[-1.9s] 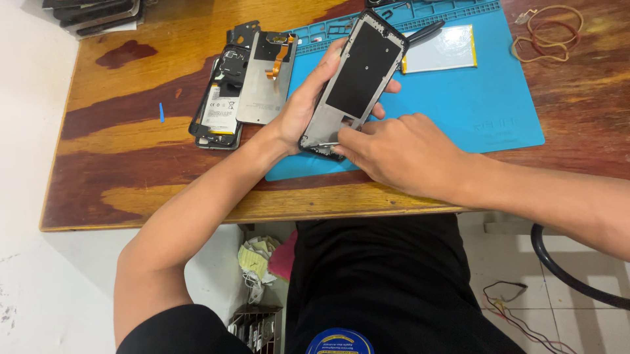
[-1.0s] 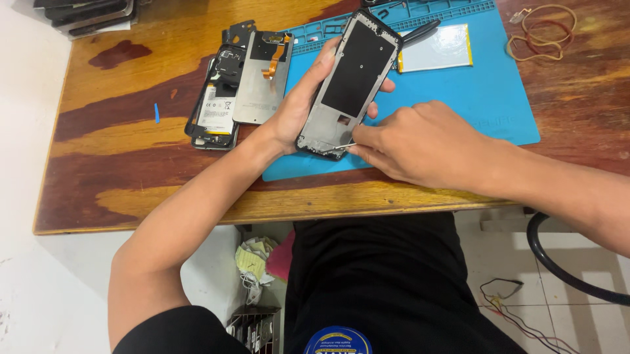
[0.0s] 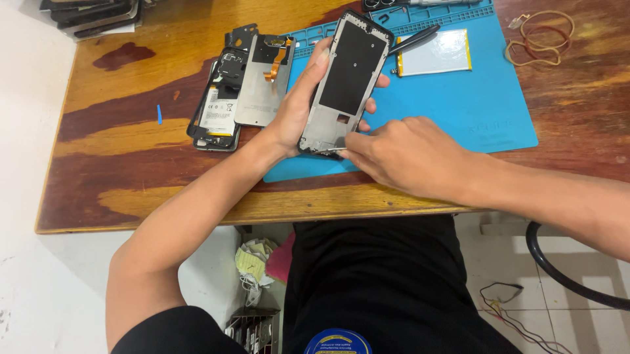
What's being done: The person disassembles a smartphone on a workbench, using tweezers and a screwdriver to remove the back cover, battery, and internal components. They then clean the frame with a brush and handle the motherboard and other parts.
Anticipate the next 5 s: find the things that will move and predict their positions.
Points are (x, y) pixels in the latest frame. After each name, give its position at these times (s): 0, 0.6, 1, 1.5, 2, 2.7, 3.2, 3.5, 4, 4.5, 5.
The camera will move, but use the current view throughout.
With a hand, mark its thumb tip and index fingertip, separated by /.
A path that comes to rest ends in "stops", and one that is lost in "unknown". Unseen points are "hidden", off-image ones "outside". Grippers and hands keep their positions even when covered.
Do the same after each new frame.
silver and black phone frame: (346, 85) (349, 83) (349, 83) (349, 84) (349, 85) (352, 101) (346, 87) (336, 74) (333, 70) stops
slim metal blade tool: (341, 148) (338, 147) (360, 149) (366, 147) (394, 105) (427, 50) (413, 24) (404, 8) (405, 3) (407, 0) (394, 13)
left hand: (321, 56)/(355, 37) (323, 54)/(358, 35) (324, 51)/(359, 36) (326, 51)/(359, 33) (331, 50)/(363, 35) (350, 59)/(378, 59) (327, 39)/(370, 42) (305, 25)/(360, 25) (304, 20)/(367, 24) (302, 18)/(362, 22) (301, 46)/(327, 5)
right hand: (348, 160)/(357, 151) (344, 159)/(363, 151) (371, 155)/(386, 146) (400, 146)/(387, 141) (397, 120)/(427, 98) (451, 2)/(486, 21) (425, 11)/outside (432, 22)/outside (435, 21)/outside (430, 16)/outside (403, 27)/(406, 17)

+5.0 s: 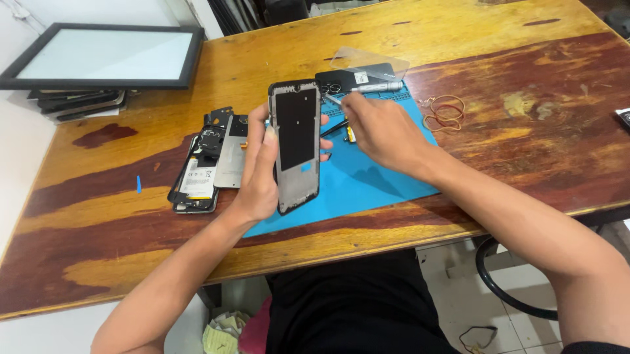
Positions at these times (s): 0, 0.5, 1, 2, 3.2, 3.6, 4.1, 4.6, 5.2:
silver and black phone frame: (296, 144) (248, 118) (236, 117) (240, 120) (243, 123) stops
slim metal blade tool: (338, 102) (325, 137) (310, 161) (308, 166) stops
left hand: (268, 130)/(286, 100) (222, 113)/(221, 84) (210, 126)/(202, 93) (221, 138)/(214, 101) (230, 143)/(217, 103) (232, 144)/(219, 105) stops
right hand: (346, 112)/(347, 105) (329, 145)/(338, 144) (317, 171)/(329, 171) (314, 174)/(326, 175) stops

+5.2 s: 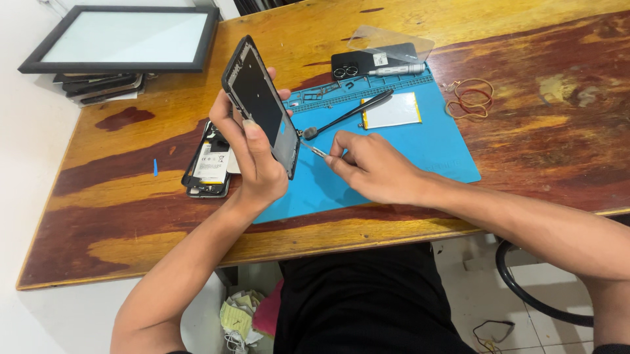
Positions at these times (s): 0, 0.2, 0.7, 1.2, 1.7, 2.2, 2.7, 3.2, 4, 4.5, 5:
silver and black phone frame: (263, 106) (263, 107) (272, 111) (278, 117) (276, 118) (267, 115) (262, 109) (240, 102) (244, 103) (252, 105) (283, 120)
slim metal blade tool: (322, 154) (322, 156) (322, 156) (322, 155) (320, 156) (320, 154) (323, 150) (322, 147) (321, 149) (323, 150) (327, 140)
left hand: (253, 128)/(241, 88) (253, 127)/(241, 87) (265, 133)/(251, 91) (277, 152)/(261, 103) (274, 153)/(259, 105) (258, 134)/(244, 94) (238, 118)/(233, 83) (210, 99)/(211, 68) (214, 105)/(214, 74) (222, 103)/(223, 71) (257, 108)/(265, 86)
right hand: (329, 161)/(341, 164) (328, 162)/(339, 164) (328, 162)/(337, 166) (326, 161)/(337, 166) (324, 162)/(334, 166) (326, 163)/(335, 161) (326, 157)/(337, 151) (327, 156)/(337, 152) (327, 159)/(337, 155) (328, 161)/(336, 156) (331, 150)/(340, 148)

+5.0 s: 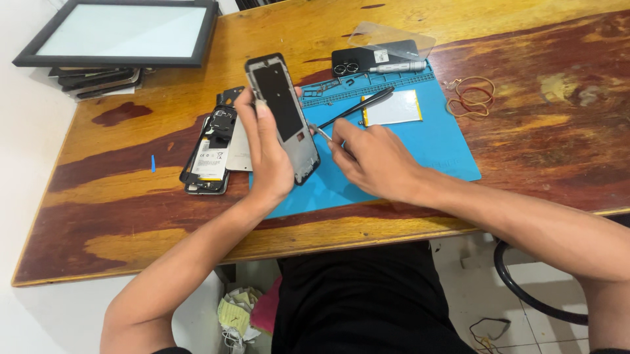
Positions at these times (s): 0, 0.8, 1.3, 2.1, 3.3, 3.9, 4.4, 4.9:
silver and black phone frame: (285, 117) (270, 109) (257, 104) (275, 113) (294, 122) (305, 128) stops
slim metal blade tool: (328, 138) (327, 142) (327, 145) (324, 148) (318, 131) (319, 117) (320, 109) (320, 111)
left hand: (259, 104)/(268, 83) (241, 103)/(244, 75) (227, 99)/(228, 70) (251, 104)/(251, 83) (281, 113)/(277, 90) (294, 128)/(287, 100) (293, 130)/(287, 101) (287, 130)/(282, 98)
right hand: (332, 148)/(340, 146) (331, 150)/(325, 142) (331, 154)/(324, 142) (336, 165)/(327, 151) (327, 154)/(324, 140) (325, 140)/(320, 120) (328, 133)/(322, 113) (329, 137)/(322, 109)

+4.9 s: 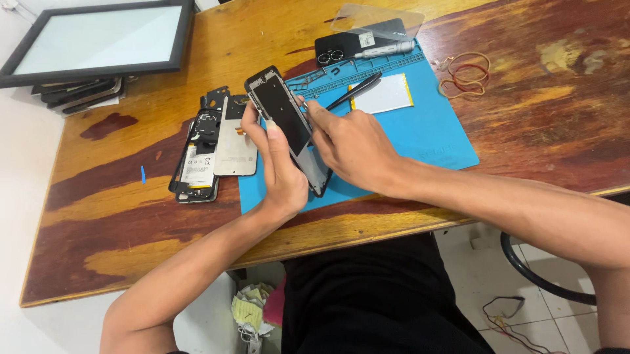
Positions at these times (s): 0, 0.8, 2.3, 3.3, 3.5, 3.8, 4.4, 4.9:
silver and black phone frame: (289, 129) (300, 132) (306, 126) (302, 125) (303, 126) (300, 126) stops
slim metal blade tool: (305, 104) (311, 104) (316, 71) (316, 103) (315, 103) (316, 113) (321, 126) (326, 137)
left hand: (271, 128)/(263, 95) (281, 126)/(274, 98) (291, 115)/(289, 81) (296, 125)/(282, 89) (296, 125)/(283, 90) (291, 122)/(277, 87) (286, 119)/(275, 88) (282, 118)/(272, 88)
right hand: (317, 130)/(307, 102) (317, 124)/(315, 113) (332, 91)/(318, 60) (327, 117)/(317, 100) (328, 118)/(320, 105) (328, 129)/(318, 117) (334, 143)/(327, 136) (340, 152)/(327, 140)

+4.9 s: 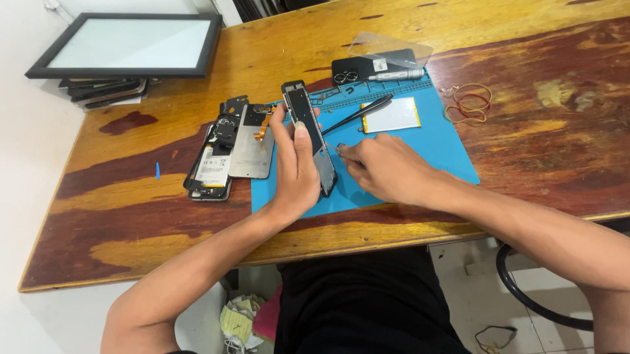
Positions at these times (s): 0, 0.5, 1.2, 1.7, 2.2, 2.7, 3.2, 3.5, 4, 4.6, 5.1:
silver and black phone frame: (310, 137) (310, 137) (311, 137) (254, 101) (273, 101) (295, 114) (304, 121) (297, 117) (314, 131) (283, 110) (255, 99)
slim metal blade tool: (338, 150) (341, 160) (346, 175) (369, 124) (370, 111) hidden hidden hidden hidden hidden hidden
black cleaning brush: (352, 116) (352, 116) (352, 116) (352, 116) (339, 125) (353, 75) (346, 81) (359, 72) (352, 86) (369, 74) (353, 123)
left hand: (299, 129)/(291, 101) (299, 127)/(294, 100) (300, 129)/(293, 102) (224, 88)/(236, 61) (238, 79)/(288, 65) (264, 88)/(310, 83) (273, 94)/(313, 86) (265, 93)/(303, 82) (286, 104)/(323, 99) (250, 88)/(286, 75) (219, 77)/(258, 61)
right hand: (351, 165)/(339, 154) (356, 173)/(354, 176) (363, 187)/(364, 190) (366, 134)/(355, 127) (352, 123)/(351, 106) (356, 67)/(370, 77) (350, 78)/(366, 90) (356, 72)/(374, 85) (354, 94)/(367, 95) (363, 77)/(378, 89) (341, 128)/(355, 133)

